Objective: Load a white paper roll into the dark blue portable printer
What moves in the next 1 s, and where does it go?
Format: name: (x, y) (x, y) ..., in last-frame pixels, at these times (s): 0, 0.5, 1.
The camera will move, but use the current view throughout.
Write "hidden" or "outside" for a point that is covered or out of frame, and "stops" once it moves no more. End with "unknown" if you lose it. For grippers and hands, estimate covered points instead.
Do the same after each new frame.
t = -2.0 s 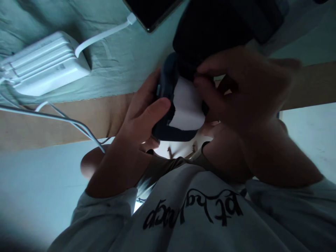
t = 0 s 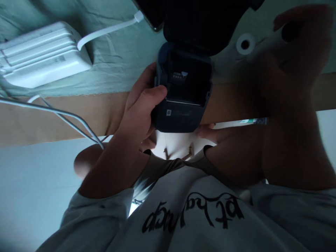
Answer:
white paper roll: (276, 43) (241, 55) (194, 71)

